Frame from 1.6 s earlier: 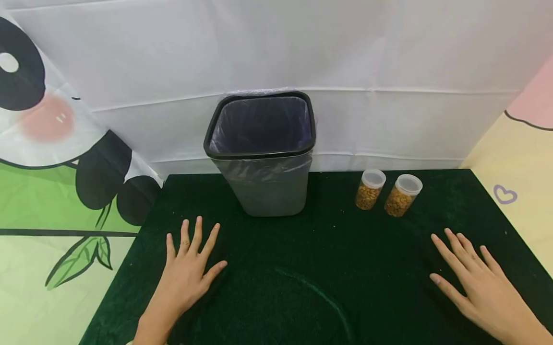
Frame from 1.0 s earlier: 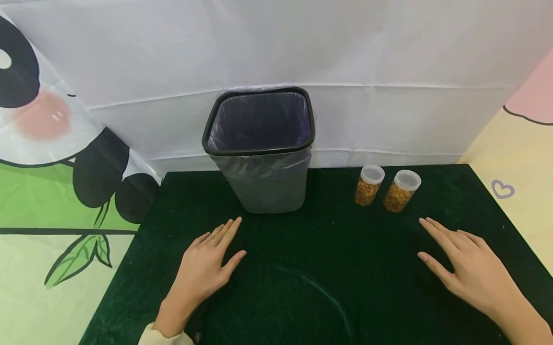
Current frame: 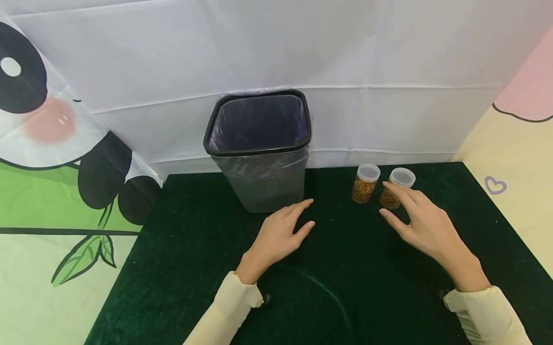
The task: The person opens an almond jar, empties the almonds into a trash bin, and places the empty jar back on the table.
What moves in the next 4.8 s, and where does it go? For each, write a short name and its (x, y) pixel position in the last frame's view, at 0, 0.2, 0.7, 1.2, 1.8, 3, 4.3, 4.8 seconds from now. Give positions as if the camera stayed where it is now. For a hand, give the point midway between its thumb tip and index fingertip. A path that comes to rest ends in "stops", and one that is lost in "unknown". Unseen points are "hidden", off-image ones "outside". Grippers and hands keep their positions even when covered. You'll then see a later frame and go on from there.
clear plastic almond jar: (365, 185) (365, 185) (365, 185) (365, 185) (364, 186) (334, 207) (319, 222) (318, 232)
translucent round jar lid: (368, 172) (368, 172) (368, 172) (368, 172) (368, 174) (345, 194) (333, 210) (334, 220)
left hand: (305, 210) (313, 205) (326, 193) (340, 181) (350, 179) (328, 206) (315, 222) (315, 228)
right hand: (374, 198) (370, 191) (364, 180) (363, 172) (361, 173) (331, 187) (322, 208) (323, 217)

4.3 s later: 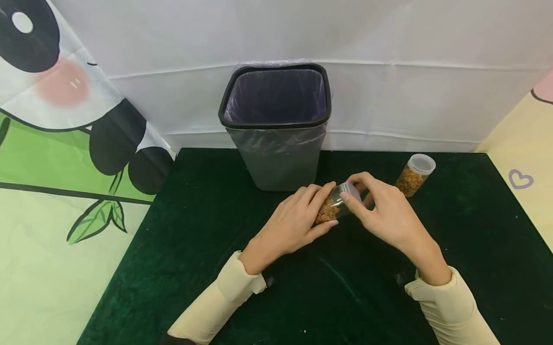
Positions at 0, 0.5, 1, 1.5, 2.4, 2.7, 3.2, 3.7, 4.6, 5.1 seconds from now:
clear plastic almond jar: (334, 205) (332, 215) (331, 217) (331, 218) (332, 233) (330, 233) (331, 239) (331, 243) (322, 231) (322, 231)
translucent round jar lid: (350, 194) (350, 203) (349, 205) (350, 207) (356, 222) (355, 224) (356, 231) (359, 237) (349, 226) (348, 228)
left hand: (328, 205) (329, 211) (331, 216) (331, 216) (336, 232) (334, 233) (335, 239) (337, 245) (327, 231) (326, 231)
right hand: (337, 191) (338, 200) (336, 201) (336, 201) (339, 215) (339, 217) (342, 224) (346, 231) (334, 221) (333, 222)

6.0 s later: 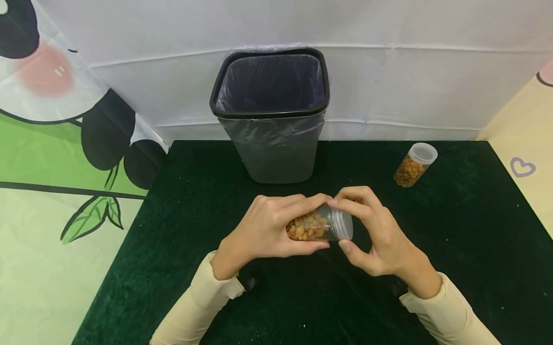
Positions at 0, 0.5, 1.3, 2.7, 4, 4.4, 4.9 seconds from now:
clear plastic almond jar: (315, 224) (312, 221) (312, 218) stops
translucent round jar lid: (342, 223) (339, 219) (338, 214) stops
left hand: (321, 223) (317, 219) (315, 217) stops
right hand: (330, 219) (328, 218) (326, 208) (327, 206) (324, 205) (319, 205) (321, 209)

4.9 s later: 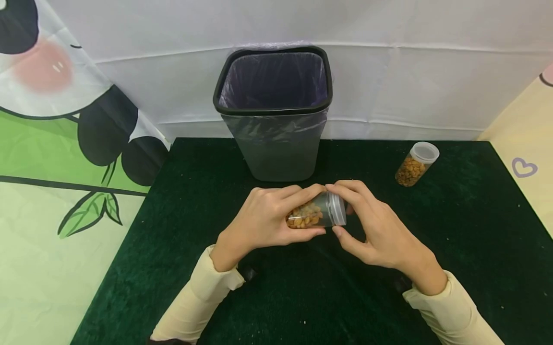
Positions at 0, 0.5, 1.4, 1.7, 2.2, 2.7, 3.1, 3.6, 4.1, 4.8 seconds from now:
translucent round jar lid: (337, 209) (337, 207) (336, 207) (336, 207) (337, 208) (337, 208) (338, 208) (341, 208) (347, 208) (348, 199)
right hand: (324, 206) (326, 203) (328, 207) (327, 208) (326, 204) (327, 205) (328, 208) (331, 210) (339, 211) (341, 201)

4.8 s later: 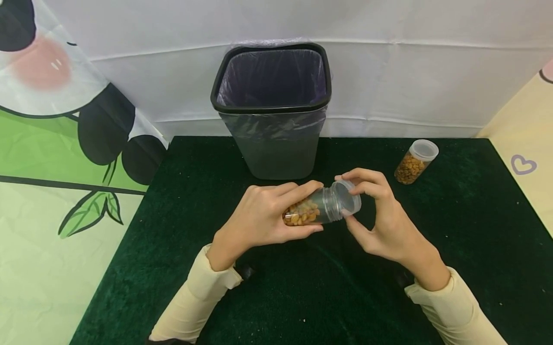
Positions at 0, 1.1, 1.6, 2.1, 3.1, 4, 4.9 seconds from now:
clear plastic almond jar: (311, 208) (311, 208) (310, 207) (309, 205) (273, 157) (242, 86) (248, 83)
translucent round jar lid: (347, 197) (338, 196) (339, 205) (344, 215) stops
left hand: (313, 208) (313, 209) (312, 208) (310, 206) (274, 157) (244, 84) (247, 77)
right hand: (339, 200) (328, 197) (329, 205) (332, 215) stops

